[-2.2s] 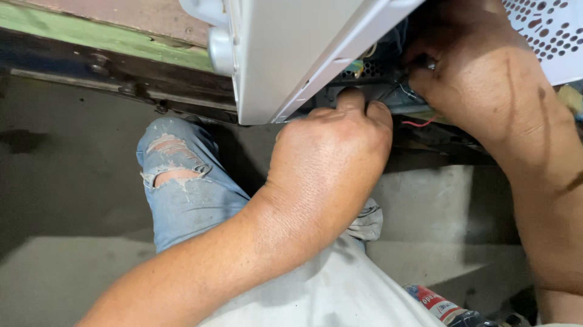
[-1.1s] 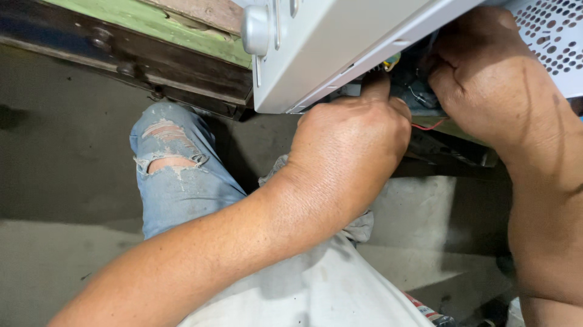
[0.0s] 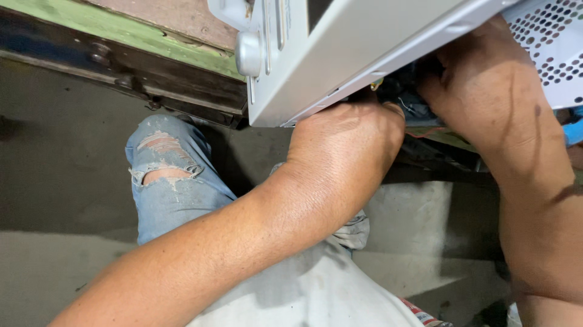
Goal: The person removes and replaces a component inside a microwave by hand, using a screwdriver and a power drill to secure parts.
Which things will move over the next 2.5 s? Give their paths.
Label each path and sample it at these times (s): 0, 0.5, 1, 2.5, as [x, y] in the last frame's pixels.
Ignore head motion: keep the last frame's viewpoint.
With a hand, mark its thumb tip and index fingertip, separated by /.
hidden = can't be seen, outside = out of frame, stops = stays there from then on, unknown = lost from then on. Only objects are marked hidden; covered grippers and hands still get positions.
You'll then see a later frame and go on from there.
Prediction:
left hand: [360, 132]/[376, 136] [361, 137]/[378, 144] [365, 133]/[377, 138] [361, 137]/[361, 132]
right hand: [432, 77]/[432, 50] [421, 82]/[425, 60] [423, 86]/[419, 82] [522, 187]/[513, 172]

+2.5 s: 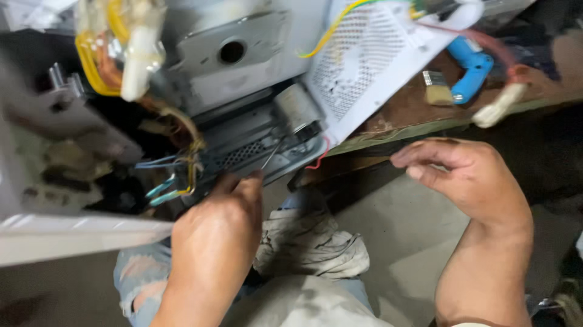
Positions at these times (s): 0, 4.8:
blue cordless drill: [472, 65] [468, 201]
left hand: [254, 198]/[255, 193] [250, 155]/[256, 147]
right hand: [410, 171]/[400, 160] [488, 188]/[471, 181]

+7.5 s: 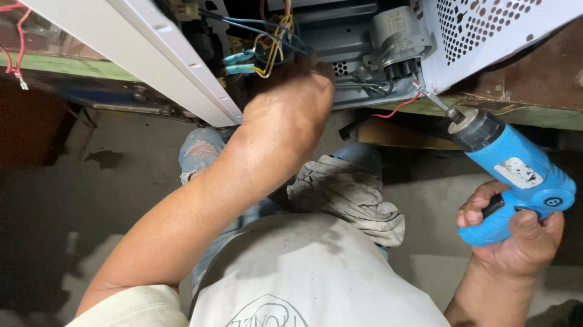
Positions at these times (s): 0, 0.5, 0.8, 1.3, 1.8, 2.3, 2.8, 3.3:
blue cordless drill: [519, 173] [517, 172] [516, 170] [507, 149] [492, 130] [505, 118] [505, 81] outside
small metal screw: [417, 86] [412, 88] [407, 85] [380, 80] [369, 81] hidden hidden hidden
left hand: [295, 118]/[312, 100] [312, 105]/[332, 95] [336, 87]/[343, 74] [351, 82]/[358, 87] [351, 85]/[360, 85] [353, 86]/[361, 84] [352, 92]/[361, 81] [356, 89]/[361, 86]
right hand: [521, 215]/[498, 182] [518, 213]/[490, 187] [517, 211]/[493, 180] [516, 196]/[494, 151] [504, 176]/[498, 132] [517, 167]/[493, 129] [490, 140]/[436, 75] outside

